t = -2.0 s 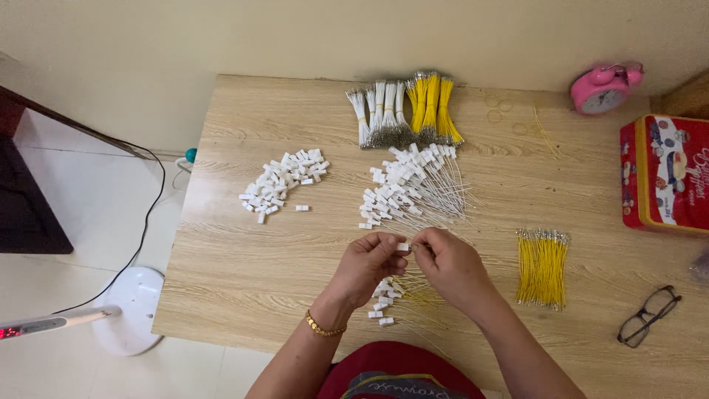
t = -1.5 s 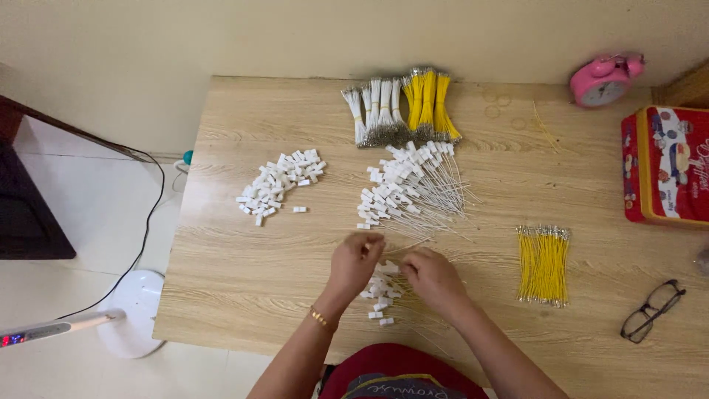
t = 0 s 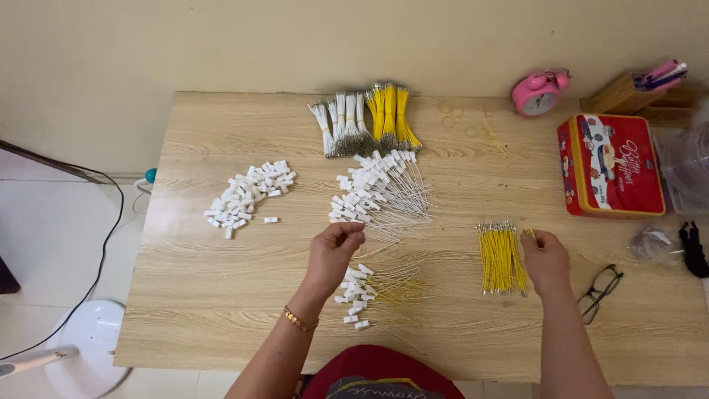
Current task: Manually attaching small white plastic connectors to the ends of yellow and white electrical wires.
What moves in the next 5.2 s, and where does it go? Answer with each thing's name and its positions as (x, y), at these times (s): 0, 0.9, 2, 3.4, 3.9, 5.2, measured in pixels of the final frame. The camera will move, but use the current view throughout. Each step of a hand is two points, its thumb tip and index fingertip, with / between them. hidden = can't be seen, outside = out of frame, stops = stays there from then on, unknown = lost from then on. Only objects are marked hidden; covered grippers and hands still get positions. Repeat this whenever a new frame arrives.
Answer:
small bunch of yellow wires: (531, 235) (407, 244) (396, 246) (409, 238) (395, 247) (390, 253)
white connector with wires: hidden hidden hidden (352, 243) (361, 246) (371, 254)
left hand: (362, 236)/(362, 228) (370, 246)/(374, 234) (367, 247)/(370, 240) (353, 251)/(350, 236) (356, 250)/(355, 238) (361, 255)/(363, 246)
right hand: (525, 237)/(530, 237) (397, 252)/(393, 244) (390, 254)/(389, 252) (399, 248)/(395, 245) (379, 257)/(382, 249) (385, 259)/(384, 258)

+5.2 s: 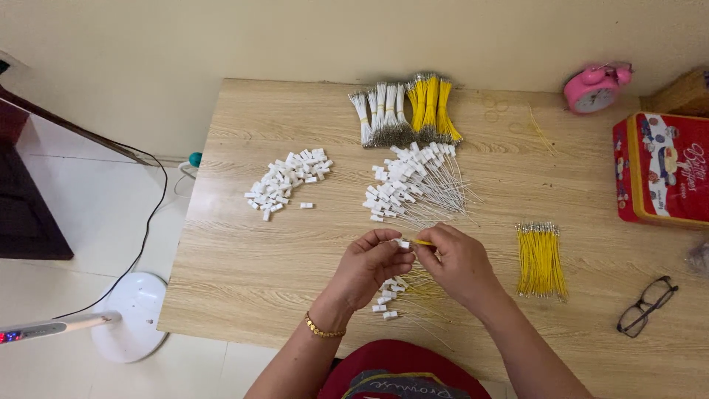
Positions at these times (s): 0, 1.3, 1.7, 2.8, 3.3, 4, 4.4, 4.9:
small bunch of yellow wires: (424, 243) (466, 240) (457, 247) (443, 242) (444, 246) (440, 242) (430, 245) (433, 242)
white connector with wires: (403, 244) (390, 233) hidden hidden hidden hidden hidden hidden
left hand: (394, 243)/(397, 235) (374, 233)/(371, 225) (388, 231)/(389, 222) (405, 242)/(410, 234) (405, 248)/(409, 233) (406, 250)/(411, 237) (409, 250)/(413, 239) (379, 240)/(377, 232)
right hand: (419, 249)/(418, 247) (460, 249)/(461, 245) (456, 256)/(454, 255) (429, 250)/(430, 244) (431, 252)/(429, 245) (435, 252)/(434, 246) (428, 253)/(428, 246) (441, 250)/(436, 252)

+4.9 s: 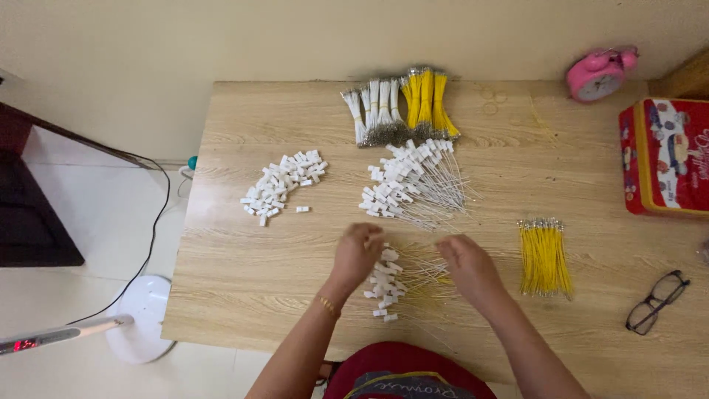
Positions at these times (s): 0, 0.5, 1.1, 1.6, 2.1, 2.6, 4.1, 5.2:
small bunch of yellow wires: (436, 244) (439, 240) (440, 246) (437, 246) (445, 249) (448, 251) hidden hidden
white connector with wires: hidden hidden (407, 237) (415, 244) (410, 245) (412, 250) (415, 260) hidden
left hand: (381, 240)/(380, 232) (378, 227)/(377, 223) (409, 243)/(411, 237) (413, 246)/(415, 239) (409, 249)/(405, 229) (407, 249)/(405, 230) (410, 260)/(409, 250) (378, 229)/(377, 220)
right hand: (444, 251)/(440, 253) (436, 242)/(432, 245) (432, 252)/(427, 248) (427, 254)/(423, 249) (433, 255)/(434, 248) (436, 260)/(434, 256) (431, 262)/(430, 268) (451, 250)/(446, 245)

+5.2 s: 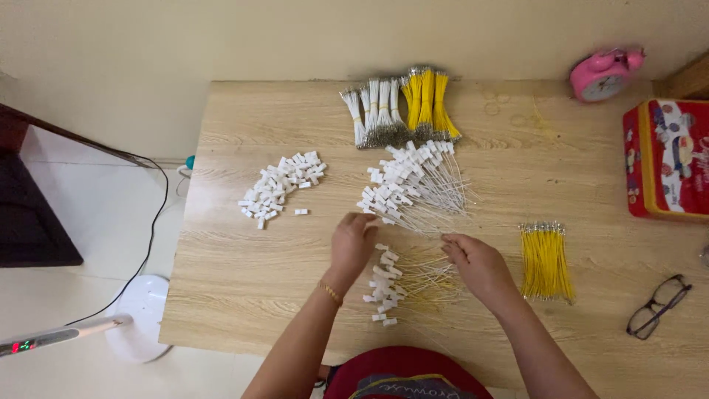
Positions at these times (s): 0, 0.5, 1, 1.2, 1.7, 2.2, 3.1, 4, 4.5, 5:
white connector with wires: hidden (387, 220) (404, 239) (405, 240) (409, 242) (409, 244) (412, 247) (412, 259) stops
left hand: (377, 229)/(376, 219) (381, 226)/(379, 218) (400, 241)/(401, 230) (396, 237)/(401, 231) (399, 239)/(403, 232) (399, 240)/(406, 233) (403, 244)/(408, 236) (403, 258)/(406, 252) stops
right hand: (450, 250)/(445, 245) (439, 245)/(436, 242) (429, 251)/(424, 244) (430, 251)/(425, 246) (434, 248)/(432, 250) (432, 250)/(430, 250) (435, 252)/(432, 252) (423, 263)/(425, 261) stops

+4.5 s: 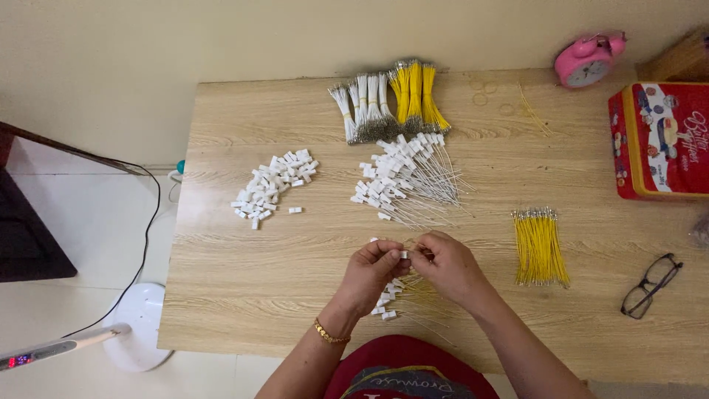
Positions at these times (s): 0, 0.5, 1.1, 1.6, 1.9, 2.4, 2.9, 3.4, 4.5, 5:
white connector with wires: (384, 216) (384, 216) (384, 216) (384, 216) (384, 216) (384, 216) (384, 216) (384, 216) (400, 234) (400, 238)
left hand: (396, 254)/(399, 248) (397, 250)/(399, 245) (392, 248)/(396, 244) (391, 250)/(396, 244) (391, 249)/(397, 245) (393, 248)/(396, 242) (393, 252)/(395, 246) (395, 259)/(395, 254) (391, 234)/(398, 225) (389, 235)/(399, 229)
right hand: (413, 258)/(419, 260) (413, 256)/(416, 256) (412, 255)/(415, 255) (412, 254)/(415, 255) (419, 260)/(420, 266) (412, 255)/(414, 256) (408, 257)/(411, 261) (442, 234)/(433, 236) (424, 239)/(423, 239) (425, 242)/(424, 245)

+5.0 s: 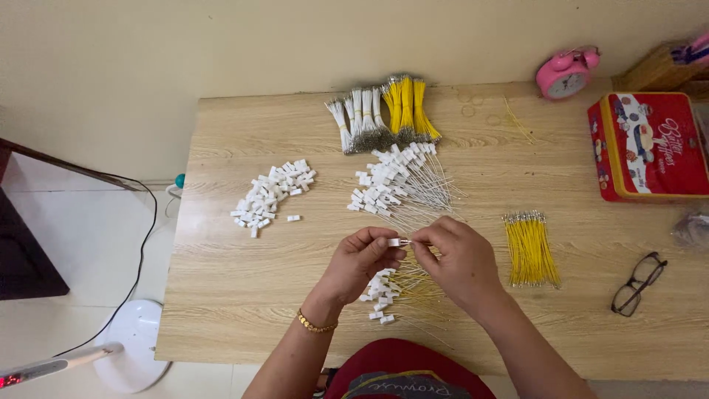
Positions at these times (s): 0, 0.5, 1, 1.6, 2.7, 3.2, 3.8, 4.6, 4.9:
white connector with wires: (394, 242) (401, 246) (405, 252) (380, 246) hidden hidden hidden hidden hidden
small bunch of yellow wires: hidden hidden hidden (523, 230) (450, 241) (450, 241) (452, 232) (427, 236) (432, 236)
left hand: (383, 240)/(393, 234) (390, 240)/(399, 237) (395, 249)/(400, 246) (381, 259)/(384, 254) (406, 205)/(421, 192) (374, 218)/(375, 211) (391, 212)/(392, 205) (397, 235)/(402, 235) (395, 235)/(399, 230)
right hand: (418, 244)/(418, 247) (420, 251)/(417, 248) (419, 257)/(420, 258) (505, 238)/(507, 244) (455, 254)/(451, 248) (441, 251)/(439, 248) (438, 240)/(440, 242) (414, 244)/(415, 247) (420, 247)/(416, 243)

